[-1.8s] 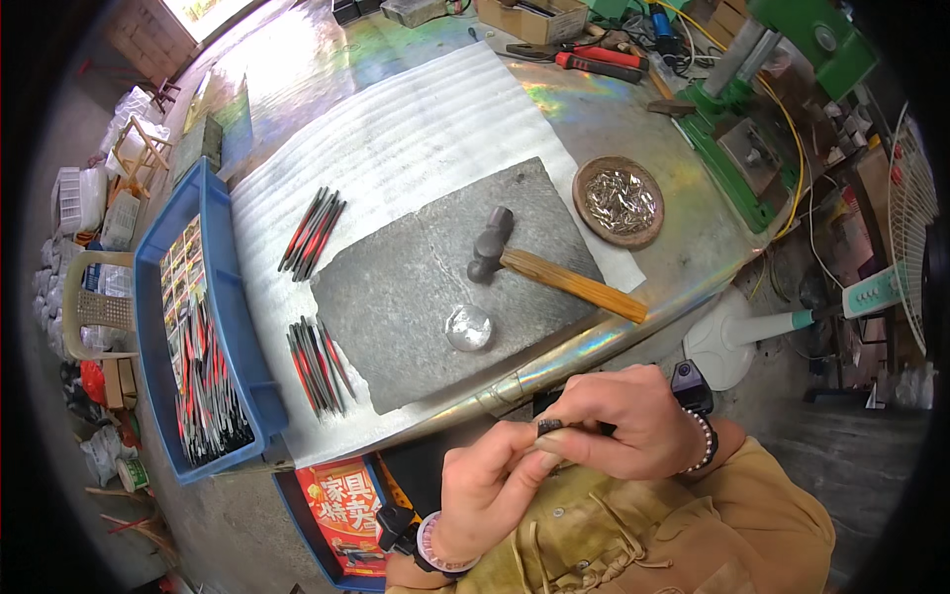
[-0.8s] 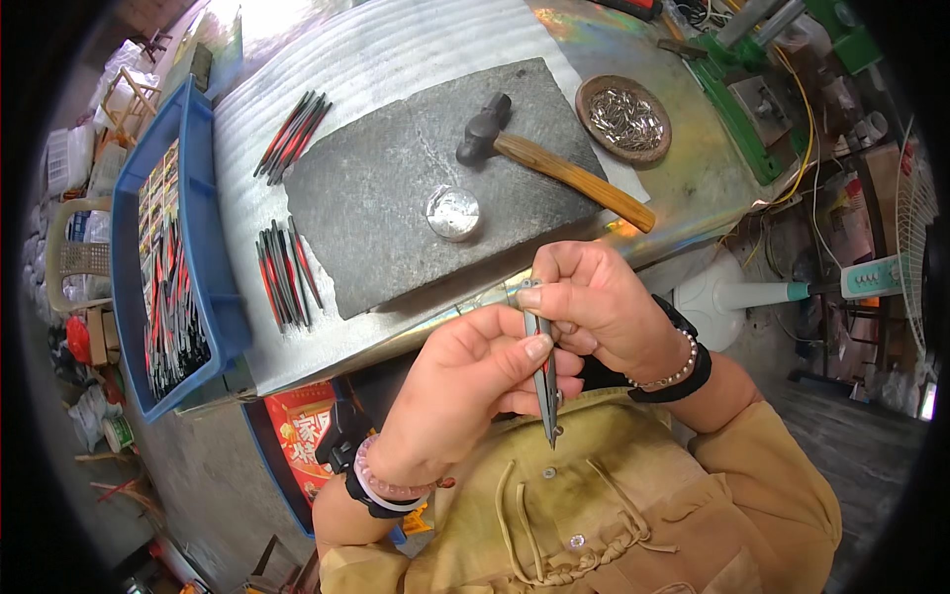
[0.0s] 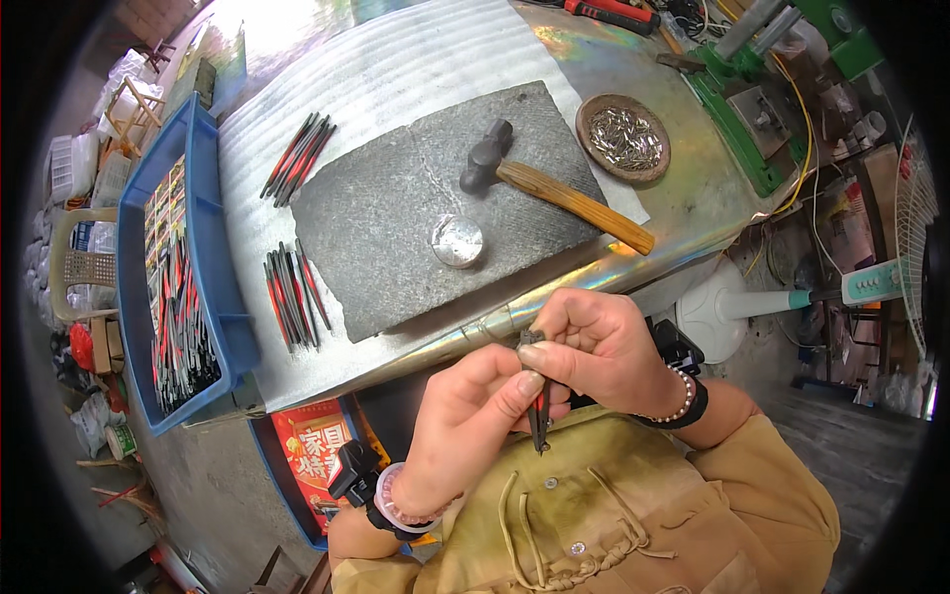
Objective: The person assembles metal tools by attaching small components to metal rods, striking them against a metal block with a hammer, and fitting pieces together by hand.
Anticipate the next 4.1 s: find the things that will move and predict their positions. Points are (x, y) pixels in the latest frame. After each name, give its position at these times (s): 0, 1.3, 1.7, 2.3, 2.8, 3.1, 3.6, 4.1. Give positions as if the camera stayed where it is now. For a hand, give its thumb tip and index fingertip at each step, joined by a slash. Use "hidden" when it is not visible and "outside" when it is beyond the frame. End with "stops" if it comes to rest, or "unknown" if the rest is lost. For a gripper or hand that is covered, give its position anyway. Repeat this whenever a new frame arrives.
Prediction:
red and black rod with metal end fitting: (543, 398) (548, 414) (544, 393) (547, 393) (556, 382) (561, 383) (566, 374) (579, 368)
red and black tapered rod: (534, 404) (540, 417) (537, 400) (540, 400) (547, 391) (551, 392) (557, 385) (568, 378)
left hand: (534, 378)/(546, 380) (545, 390)/(551, 395) (523, 362)/(543, 367) (530, 359)/(552, 366) (537, 346)/(560, 355) (548, 350)/(567, 366) (549, 339)/(569, 353) (560, 337)/(578, 354)
right hand: (532, 352)/(549, 357) (536, 368)/(552, 370) (517, 332)/(537, 337) (530, 325)/(547, 338) (539, 312)/(556, 327) (549, 312)/(560, 327) (554, 305)/(567, 325) (566, 304)/(574, 324)

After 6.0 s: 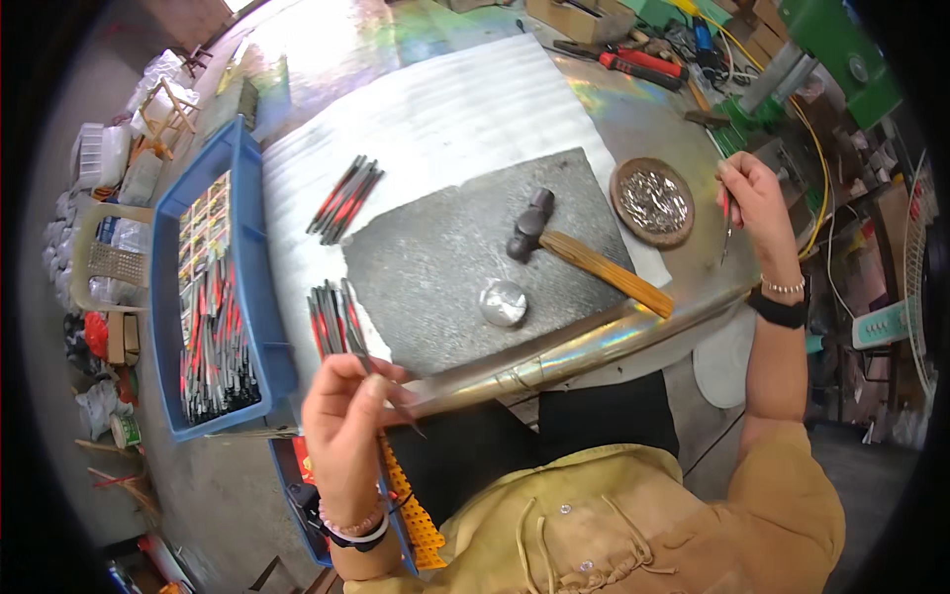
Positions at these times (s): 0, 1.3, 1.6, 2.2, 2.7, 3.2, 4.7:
ball-peen hammer with wooden handle: (579, 257) (579, 257) (579, 257) (579, 257) (575, 243) (571, 258) (668, 201)
red and black rod with metal end fitting: (727, 211) (696, 191) stops
left hand: (376, 378)/(377, 372) outside/(232, 574) outside/(233, 587) outside/(216, 573) (163, 521)/(125, 421) (334, 213)/(332, 201) (408, 391)/(399, 375)
right hand: (727, 160)/(725, 179) (639, 345)/(641, 318) (630, 368)/(632, 345) (619, 366)/(618, 347) (631, 317)/(632, 294) (614, 294)/(600, 252) (660, 214)/(664, 198)

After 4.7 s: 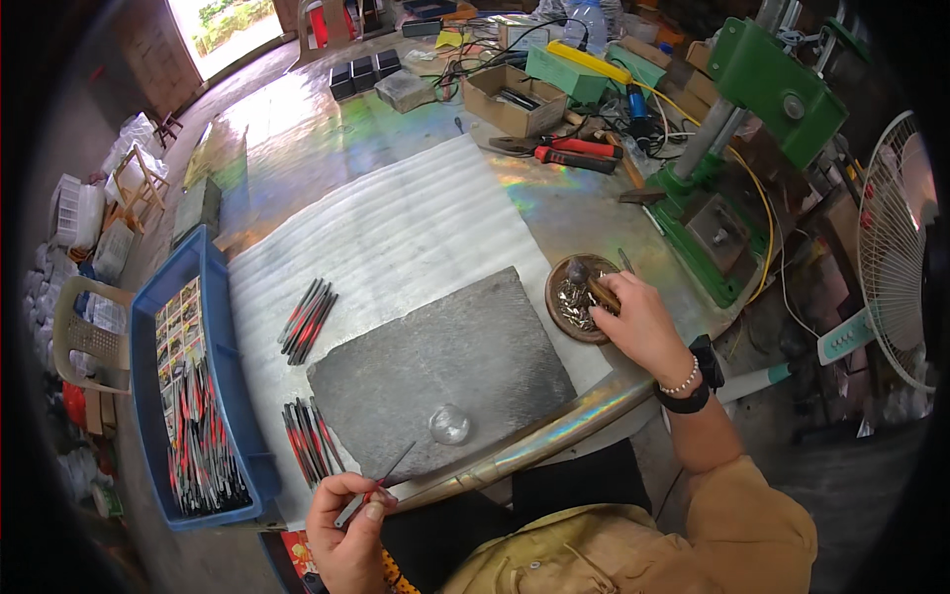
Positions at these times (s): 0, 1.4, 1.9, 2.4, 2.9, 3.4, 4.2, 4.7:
ball-peen hammer with wooden handle: (604, 296) (625, 325) (547, 454) (547, 463) (546, 471) (529, 497) (518, 404) (512, 414)
red and black tapered rod: (374, 486) (382, 507) (451, 485) (449, 487) (447, 487) (438, 489) (363, 451) (378, 447)
left hand: (380, 500)/(371, 487) (410, 507)/(418, 497) (454, 495)/(469, 481) (447, 496)/(469, 483) (445, 494)/(463, 480) (444, 496)/(458, 483) (404, 445)/(405, 439) (421, 438)/(423, 432)
right hand: (599, 308)/(602, 291) (604, 347)/(606, 352) (516, 490)/(514, 493) (512, 495)/(507, 497) (504, 499)/(501, 483) (489, 523)/(494, 479) (504, 423)/(500, 398) (502, 428)/(504, 403)

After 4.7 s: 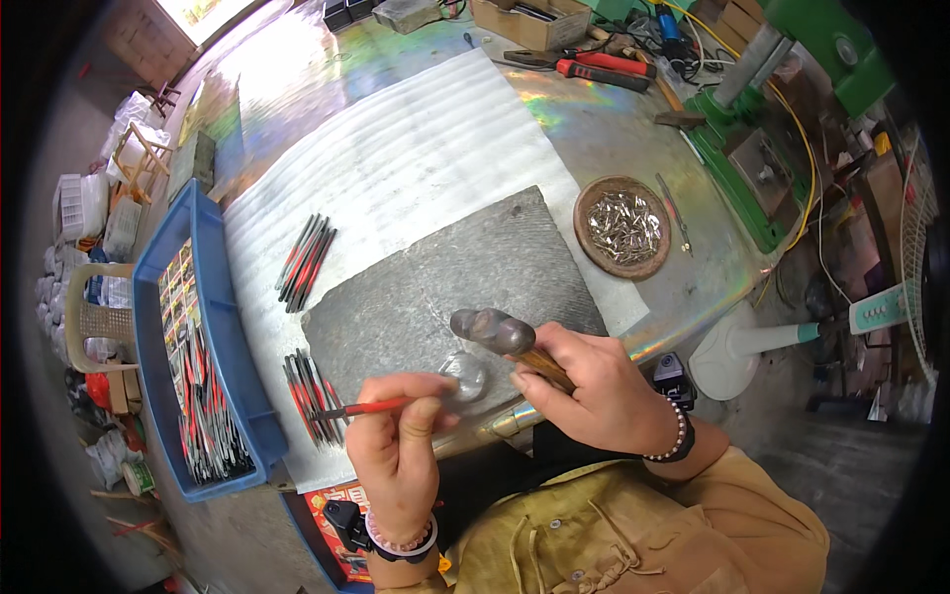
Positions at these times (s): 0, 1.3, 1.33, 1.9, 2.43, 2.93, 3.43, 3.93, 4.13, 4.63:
ball-peen hammer with wooden handle: (536, 359) (535, 357) (534, 358) (476, 442) (627, 432) (582, 448) hidden (563, 321) (549, 317) (547, 322)
red and black tapered rod: (378, 405) (395, 412) (410, 418) hidden hidden hidden hidden (331, 395) (334, 409) (360, 422)
left hand: (428, 394)/(431, 385) (440, 393)/(442, 388) (443, 394)/(445, 389) (472, 416)/(476, 398) (468, 406)/(475, 390) (464, 399)/(475, 388) (466, 398)/(476, 386) (376, 404)/(400, 405) (355, 421)/(384, 413) (400, 436)/(401, 406)
right hand: (524, 381)/(527, 350) (522, 379)/(525, 352) (522, 379)/(524, 352) (472, 476)/(438, 426) (625, 492)/(589, 398) (617, 501)/(567, 448) (633, 538)/(593, 463) (587, 363)/(560, 301) (575, 343)/(549, 299) outside/(747, 546)

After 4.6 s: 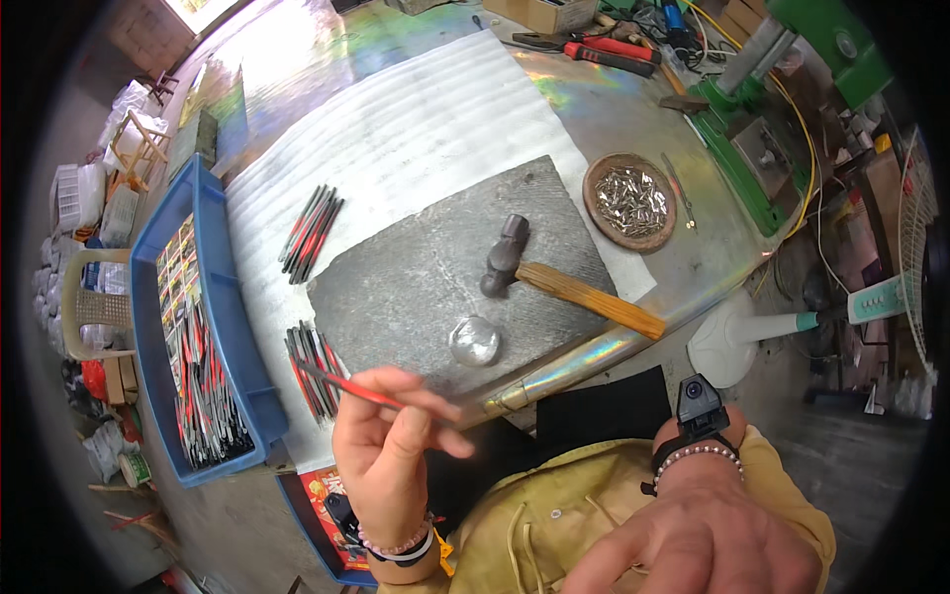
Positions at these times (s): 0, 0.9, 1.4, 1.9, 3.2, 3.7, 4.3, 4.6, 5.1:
red and black rod with metal end fitting: (678, 190) (683, 186) (593, 455) (557, 448) (508, 489) (513, 478) (521, 495) (524, 493) (530, 494)
red and black tapered rod: (367, 392) (435, 445) (516, 442) (528, 452) (513, 486) (515, 483) (525, 493) stops
left hand: (408, 406)/(409, 376) (438, 441)/(453, 428) (523, 453)/(525, 432) (534, 468)/(527, 449) (520, 471)/(524, 467) (507, 448)/(527, 451) (522, 461)/(533, 462) stops
right hand: (780, 585)/(785, 485) (680, 172)/(684, 171) (594, 450)/(590, 443) (532, 463)/(527, 444) (502, 445)/(523, 442) (497, 415)/(515, 425) (521, 429)/(537, 437) (524, 427)/(541, 437) (529, 428)/(543, 438)

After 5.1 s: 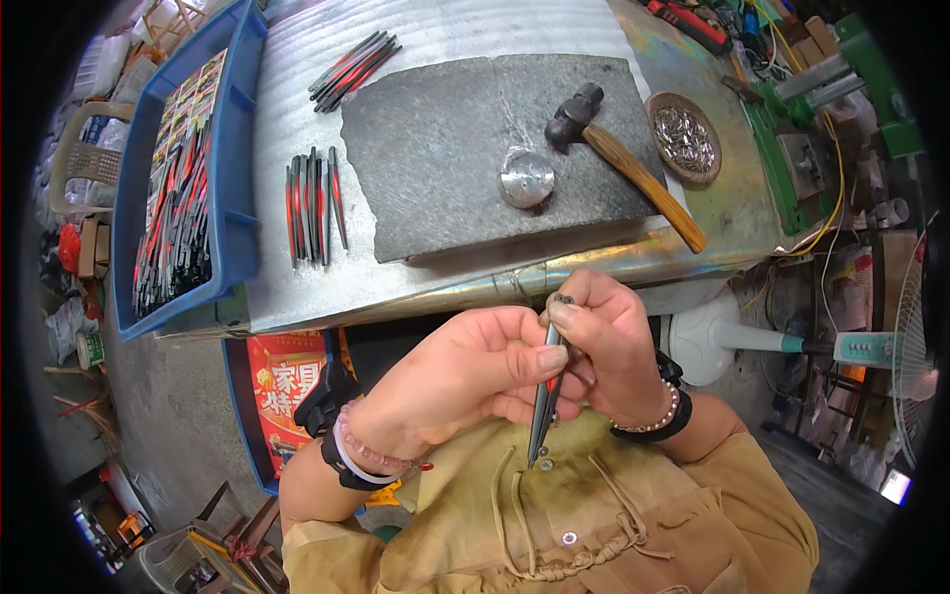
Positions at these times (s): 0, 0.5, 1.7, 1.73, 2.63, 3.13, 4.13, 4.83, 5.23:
ball-peen hammer with wooden handle: (620, 159) (620, 159) (620, 159) (620, 159) (620, 159) (628, 167) (753, 224) (699, 133) (699, 128)
red and black rod with metal end fitting: (555, 380) (558, 387) (717, 305) (750, 289) (777, 109) stops
red and black tapered rod: (542, 392) (545, 398) (517, 342) (502, 335) hidden hidden hidden hidden hidden
red and black tapered rod: hidden hidden hidden hidden hidden hidden (389, 221) (389, 247) (381, 245)
left hand: (550, 345)/(558, 355) (553, 354)/(559, 363) (521, 351)/(521, 350) (501, 341)/(502, 337) (297, 189)/(278, 179) (327, 72)/(316, 68) (360, 231)/(346, 213) (432, 244)/(429, 229) (432, 243)/(431, 233)
right hand: (560, 306)/(571, 324) (567, 315)/(573, 332) (735, 250)/(720, 273) (785, 225)/(765, 249) (751, 162)/(754, 156) (652, 245)/(667, 189) (736, 285)/(719, 217) (689, 148)/(698, 137) (690, 145)/(693, 146)

